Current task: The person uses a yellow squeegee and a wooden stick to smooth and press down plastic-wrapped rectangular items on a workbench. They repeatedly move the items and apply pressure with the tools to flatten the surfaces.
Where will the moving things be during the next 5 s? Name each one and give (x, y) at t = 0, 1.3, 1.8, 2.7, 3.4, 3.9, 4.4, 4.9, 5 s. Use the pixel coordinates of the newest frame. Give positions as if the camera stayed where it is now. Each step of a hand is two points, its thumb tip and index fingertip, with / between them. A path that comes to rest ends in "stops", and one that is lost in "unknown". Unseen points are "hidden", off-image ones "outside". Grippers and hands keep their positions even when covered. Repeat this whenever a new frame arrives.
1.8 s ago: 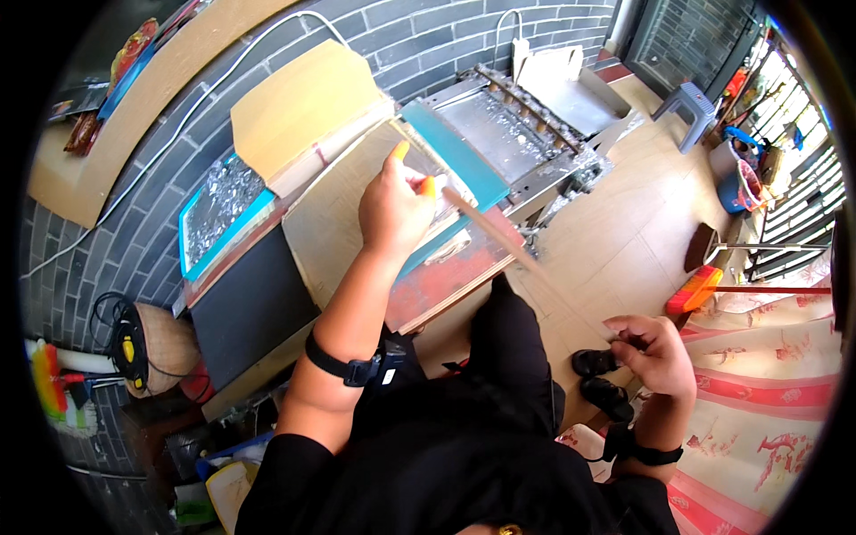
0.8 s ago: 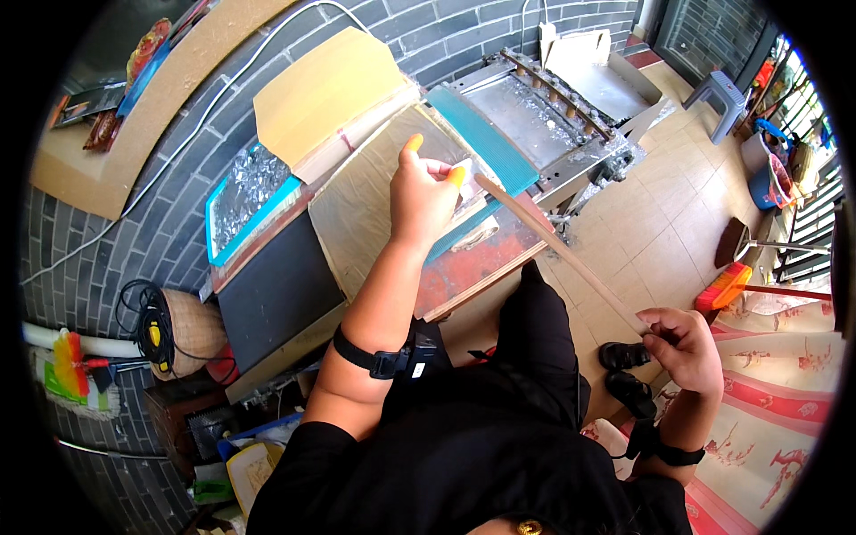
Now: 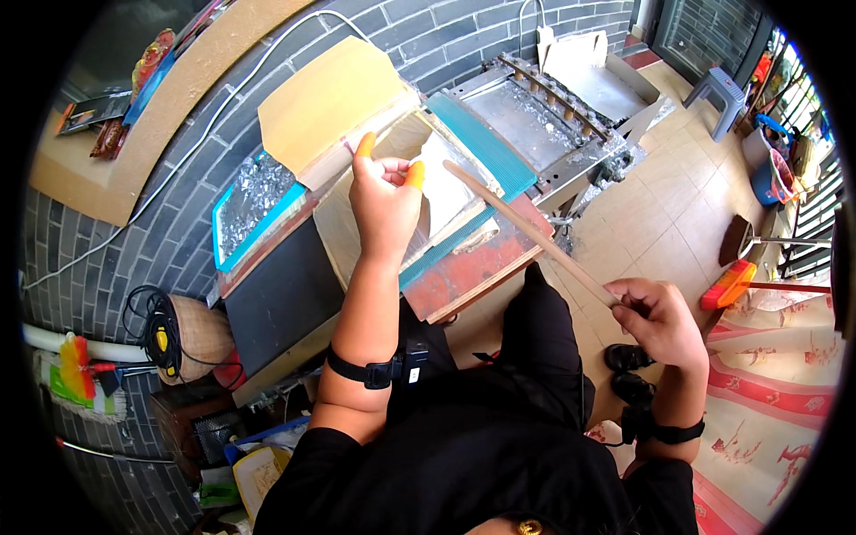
long wooden stick: (535, 235) (516, 213) (516, 219) (518, 217) (479, 251) (490, 224) (486, 219) (430, 223) (424, 224)
yellow paper sheet: (332, 104) (329, 93) (339, 128) (397, 200) (381, 238) (367, 281) hidden hidden hidden
silver foil sheet: (401, 201) (397, 204) (397, 204) hidden (399, 183) (315, 235) (288, 281) (298, 292) (301, 294)
left hand: (419, 166)/(375, 138) (315, 117)/(311, 99) (350, 180)/(354, 155) (414, 233)/(407, 210) (379, 170)/(380, 163) (256, 231)/(264, 214) (223, 294)/(222, 272) (245, 307)/(246, 294) (248, 308)/(249, 297)
right hand: (618, 311)/(609, 293) (537, 235)/(528, 223) (542, 247)/(533, 236) (546, 245)/(536, 233) (588, 320)/(574, 303) (582, 297)/(569, 283) (576, 288)/(562, 273) (529, 273)/(509, 260) (522, 272)/(502, 259)

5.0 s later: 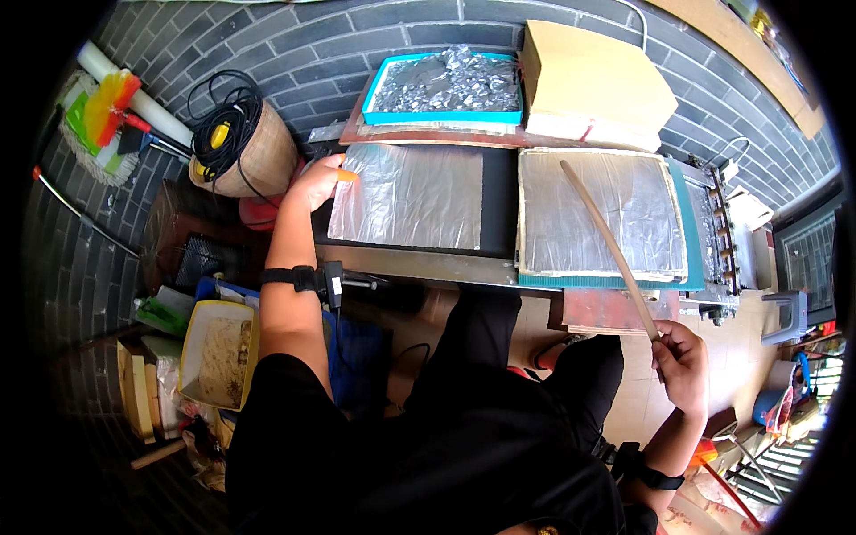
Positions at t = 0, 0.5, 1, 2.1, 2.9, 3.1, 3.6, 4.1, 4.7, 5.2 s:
long wooden stick: (617, 250) (589, 246) (622, 230) (767, 270) (663, 325) (683, 325) (689, 348) (688, 325) (668, 300) (672, 301)
silver foil sheet: (409, 197) (415, 199) (436, 194) (436, 194) (436, 194) (436, 194) hidden hidden hidden hidden
silver foil sheet: (599, 213) (599, 213) (599, 213) (599, 213) (599, 213) (599, 213) (609, 210) (620, 214) (627, 225) (627, 225)
left hand: (357, 172)/(364, 161) (353, 172)/(346, 158) (365, 177)/(380, 179) (456, 194)/(463, 182) (653, 270)/(665, 237) (652, 278)/(662, 245) (664, 265)/(678, 222) (646, 186)/(645, 133) (671, 216)/(674, 194) (581, 75)/(589, 55)
right hand: (657, 346)/(651, 325) (638, 338)/(634, 318) (655, 329)/(655, 319) (770, 335)/(768, 333) (663, 418)/(668, 404) (671, 422)/(677, 407) (680, 446)/(686, 429) (681, 419)/(685, 404) (670, 332)/(668, 318) (672, 327)/(668, 317)

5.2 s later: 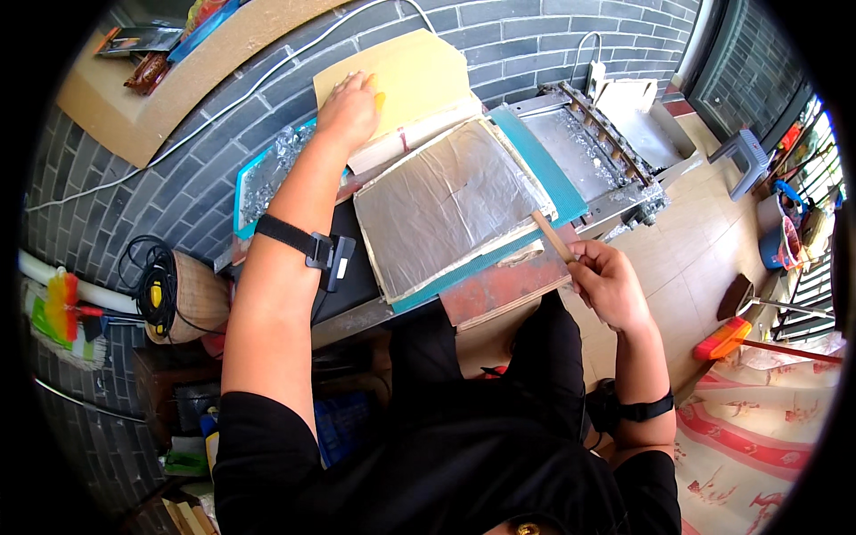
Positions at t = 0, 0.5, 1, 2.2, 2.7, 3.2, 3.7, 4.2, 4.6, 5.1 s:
long wooden stick: (556, 242) (558, 244) (560, 245) (518, 261) (537, 233) (514, 234) (467, 229) (369, 318) (381, 277) (514, 158)
yellow paper sheet: (393, 83) (404, 87) (446, 193) (421, 247) (402, 270) hidden hidden hidden hidden hidden
silver foil sheet: (449, 203) (449, 203) hidden (435, 187) (366, 208) (312, 258) (305, 278) (306, 281) (304, 281) (308, 275)
left hand: (368, 97)/(368, 74) (392, 134)/(401, 110) (443, 253)/(448, 227) (423, 164)/(424, 156) (329, 178)/(335, 162) (241, 254)/(244, 233) (250, 282)/(252, 270) (255, 287)/(257, 275) (252, 285)/(255, 276) (266, 300)/(279, 299)
right hand: (571, 267)/(563, 259) (576, 273)/(568, 262) (579, 273)/(571, 261) (603, 343)/(592, 326) (601, 316)/(594, 303) (585, 312)/(577, 300) (552, 296)/(538, 283) (459, 328)/(444, 321) (468, 303)/(451, 295) (592, 252)/(588, 253)

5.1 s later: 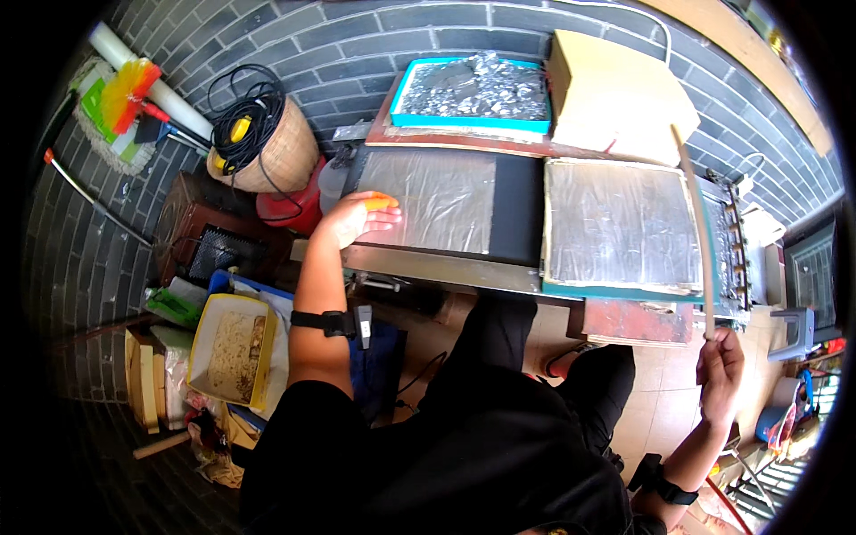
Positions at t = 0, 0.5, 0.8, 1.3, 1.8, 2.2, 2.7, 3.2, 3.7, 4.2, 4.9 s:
long wooden stick: (704, 233) (795, 325) (762, 368) (739, 335) (745, 330) (779, 264) (775, 285) (766, 275) (789, 272) (678, 316) (702, 347)
left hand: (384, 197)/(396, 204) (430, 216)/(420, 199) (421, 214)/(409, 194) (403, 213)/(391, 193) (399, 213)/(385, 192) (402, 216)/(389, 193) (415, 214)/(401, 195) (416, 220)/(401, 201) (429, 221)/(418, 202) (627, 229)/(641, 194) (664, 298)/(677, 263)
right hand: (712, 340)/(708, 339) (751, 371)/(750, 372) (734, 368)/(725, 377) (723, 328)/(709, 331) (722, 324)/(725, 323) (750, 302)/(752, 308) (760, 319)/(757, 316) (759, 302)/(759, 301) (774, 326)/(771, 321) (672, 404)/(675, 389) (689, 445)/(693, 429)

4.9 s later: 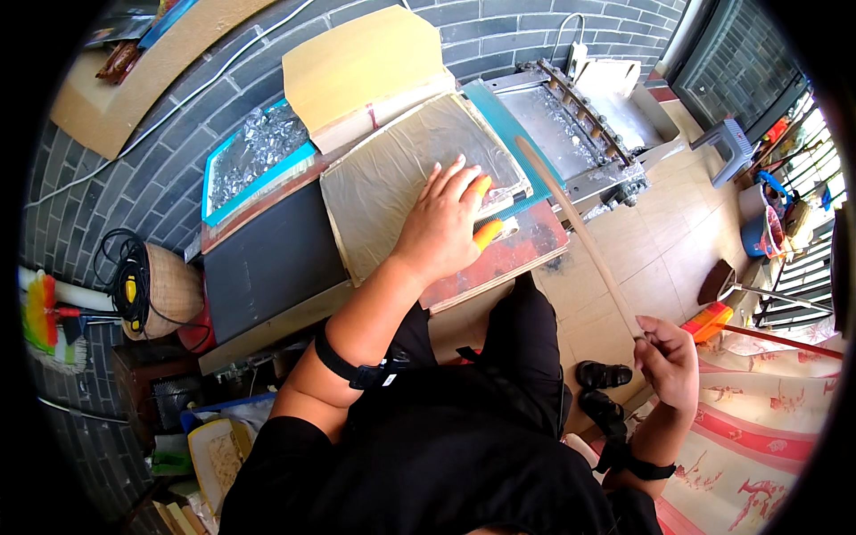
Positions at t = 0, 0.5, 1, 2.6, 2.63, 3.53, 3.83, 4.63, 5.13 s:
long wooden stick: (584, 238) (573, 276) (572, 279) (577, 264) (578, 264) (574, 269) (578, 264) (576, 262) (571, 255)
right hand: (639, 345)/(633, 325) (642, 374)/(636, 355) (643, 377)/(637, 361) (644, 356)/(638, 339) (644, 356)/(638, 339) (644, 361)/(635, 342) (645, 361)/(639, 343) (642, 358)/(636, 339) (636, 348)/(630, 330)

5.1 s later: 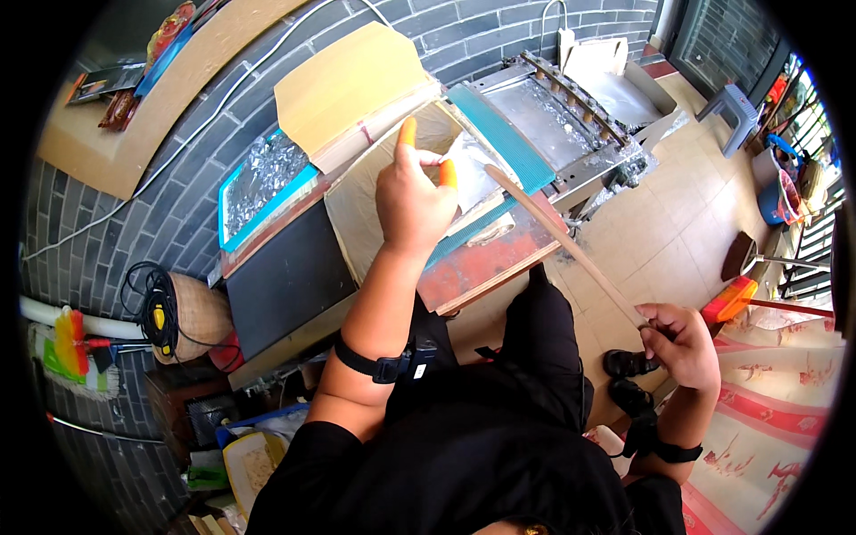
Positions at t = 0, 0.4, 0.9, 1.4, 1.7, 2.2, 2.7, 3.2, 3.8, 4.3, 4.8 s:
long wooden stick: (570, 245) (607, 161) (464, 95) (496, 167) (431, 218) (520, 106) (487, 172) (380, 235) (499, 229) (508, 236) (563, 234)
stack of foil sheets: (412, 187) (412, 187) (405, 197) (436, 207) (429, 224) (427, 221) (447, 210) (413, 210) (415, 193) (424, 188) (424, 192)
left hand: (449, 167)/(413, 125) (367, 193)/(329, 167) (356, 234)/(330, 226) (384, 176)/(359, 168) (376, 181)/(340, 163) (370, 241)/(354, 229) (370, 180)/(360, 165) (336, 251)/(325, 241) (325, 223)/(325, 213) (360, 194)/(329, 173) (374, 193)/(339, 160)
right hand: (645, 334)/(638, 316) (647, 279)/(642, 282) (521, 166)/(531, 171) (542, 258)/(540, 269) (509, 309)/(495, 309) (556, 177)/(547, 187) (532, 254)/(523, 264) (457, 297)/(446, 301) (583, 310)/(565, 299) (592, 318)/(575, 308) (632, 334)/(625, 313)

